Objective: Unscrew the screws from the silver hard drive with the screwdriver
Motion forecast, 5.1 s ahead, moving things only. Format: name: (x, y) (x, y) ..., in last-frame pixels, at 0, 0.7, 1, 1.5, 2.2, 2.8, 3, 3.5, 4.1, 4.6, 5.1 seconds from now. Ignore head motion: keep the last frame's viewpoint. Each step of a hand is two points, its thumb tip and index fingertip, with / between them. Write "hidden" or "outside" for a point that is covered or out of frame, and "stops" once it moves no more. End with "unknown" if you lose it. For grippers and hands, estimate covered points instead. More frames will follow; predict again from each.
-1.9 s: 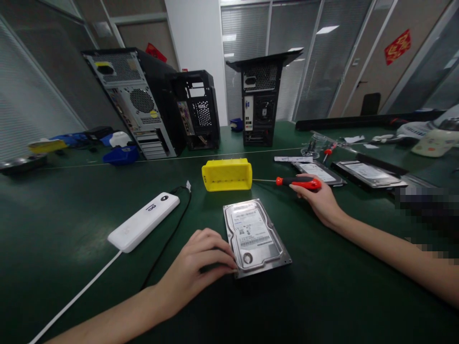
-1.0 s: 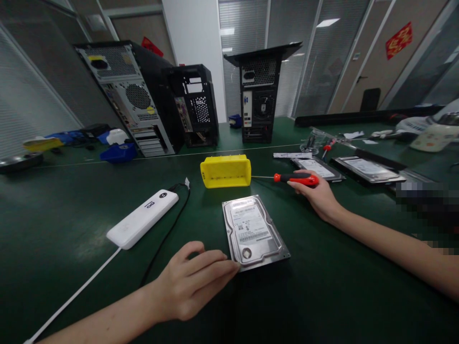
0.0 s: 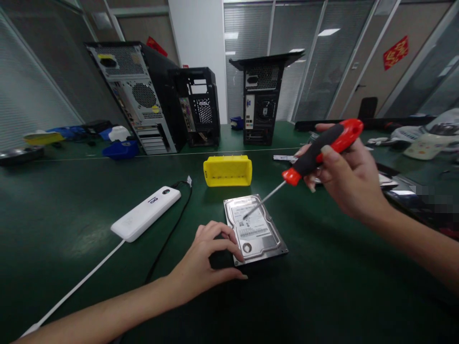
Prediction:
red and black screwdriver: (303, 166) (261, 201) (262, 199) (260, 203) (226, 200) (227, 207) (227, 218) (209, 212) (220, 201) (218, 206) (222, 202)
right hand: (319, 151)/(315, 130) (263, 190)/(262, 149) (265, 188)/(263, 146) (263, 191)/(261, 148) (199, 208)/(194, 143) (216, 193)/(202, 164) (211, 194)/(218, 172) (189, 220)/(179, 188) (206, 182)/(193, 156) (203, 191)/(186, 155) (202, 216)/(202, 168)

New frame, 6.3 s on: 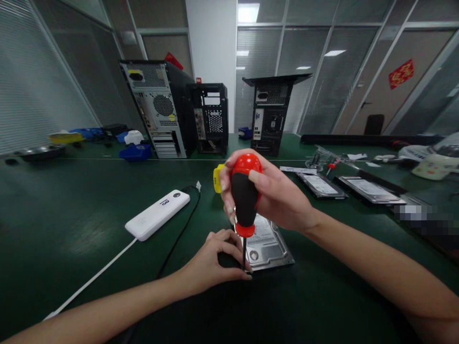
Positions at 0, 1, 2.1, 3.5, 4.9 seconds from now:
red and black screwdriver: (245, 208) (256, 213) (253, 211) (266, 216) (258, 208)
right hand: (254, 177)/(230, 169) (262, 190)/(243, 171) (261, 178)/(236, 173) (258, 200)/(256, 177) (254, 189)/(243, 171)

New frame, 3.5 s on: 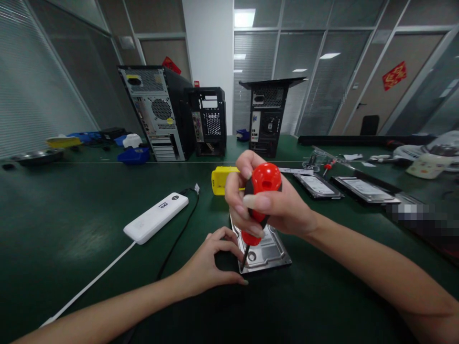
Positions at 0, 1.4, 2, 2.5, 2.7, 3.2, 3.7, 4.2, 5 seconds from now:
red and black screwdriver: (257, 216) (250, 209) (247, 212) (256, 208) (257, 207) (253, 211) (258, 215) (253, 217) (252, 219)
right hand: (250, 201)/(248, 179) (247, 191)/(237, 174) (259, 171)/(235, 178) (254, 179)/(248, 172) (251, 180)/(246, 164) (252, 193)/(237, 161) (260, 172)/(239, 175) (245, 218)/(234, 178) (258, 175)/(213, 176)

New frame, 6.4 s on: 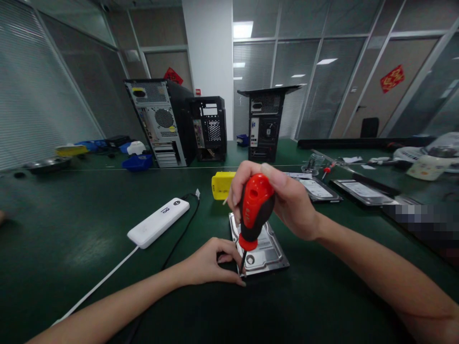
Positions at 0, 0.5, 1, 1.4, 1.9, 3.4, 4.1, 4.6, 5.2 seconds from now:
red and black screwdriver: (252, 224) (253, 219) (254, 214) (251, 210) (244, 207) (243, 210) (241, 209) (238, 211) (236, 212)
left hand: (245, 288)/(244, 276) (247, 286)/(244, 275) (242, 282)/(239, 273) (243, 282)/(239, 274) (242, 277)/(237, 269) (246, 282)/(242, 273) stops
right hand: (264, 167)/(239, 204) (244, 197)/(243, 198) (249, 185)/(244, 196) (243, 186)/(244, 185) (241, 177)/(229, 170) (242, 175)/(233, 176) (241, 174)/(228, 173) (245, 171)/(219, 172) (241, 179)/(220, 174)

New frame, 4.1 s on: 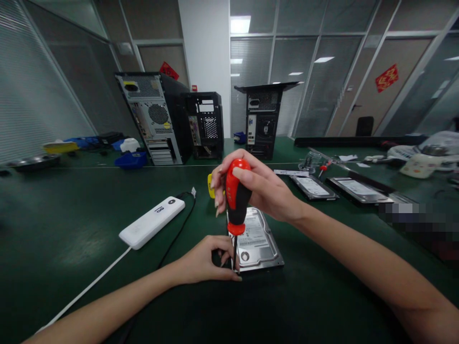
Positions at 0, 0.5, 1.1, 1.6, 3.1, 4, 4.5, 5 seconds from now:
red and black screwdriver: (237, 210) (234, 212) (232, 214) (232, 214) (231, 210) (231, 215) (235, 211) (247, 212)
right hand: (237, 172)/(223, 171) (241, 170)/(213, 171) (236, 178)/(214, 173) (238, 179)/(215, 174) (231, 176)/(211, 166) (229, 187)/(212, 149) (231, 207)/(220, 178) (249, 196)/(231, 195)

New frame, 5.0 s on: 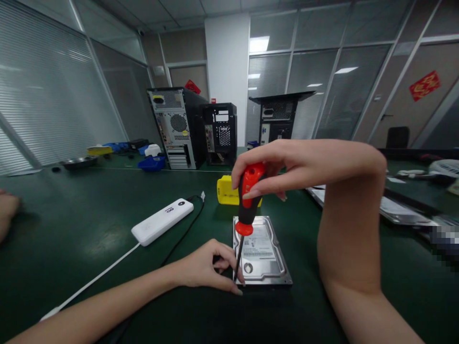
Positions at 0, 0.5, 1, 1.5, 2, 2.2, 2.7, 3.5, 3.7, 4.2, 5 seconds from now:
right hand: (249, 197)/(233, 196) (252, 192)/(237, 193) (235, 177)/(216, 177) (244, 196)/(219, 184) (228, 161)/(239, 180) (228, 173)/(238, 178) (229, 172)/(230, 178) (229, 171)/(228, 173) (227, 180)/(239, 183) (235, 179)/(222, 180) (225, 194)/(224, 188)

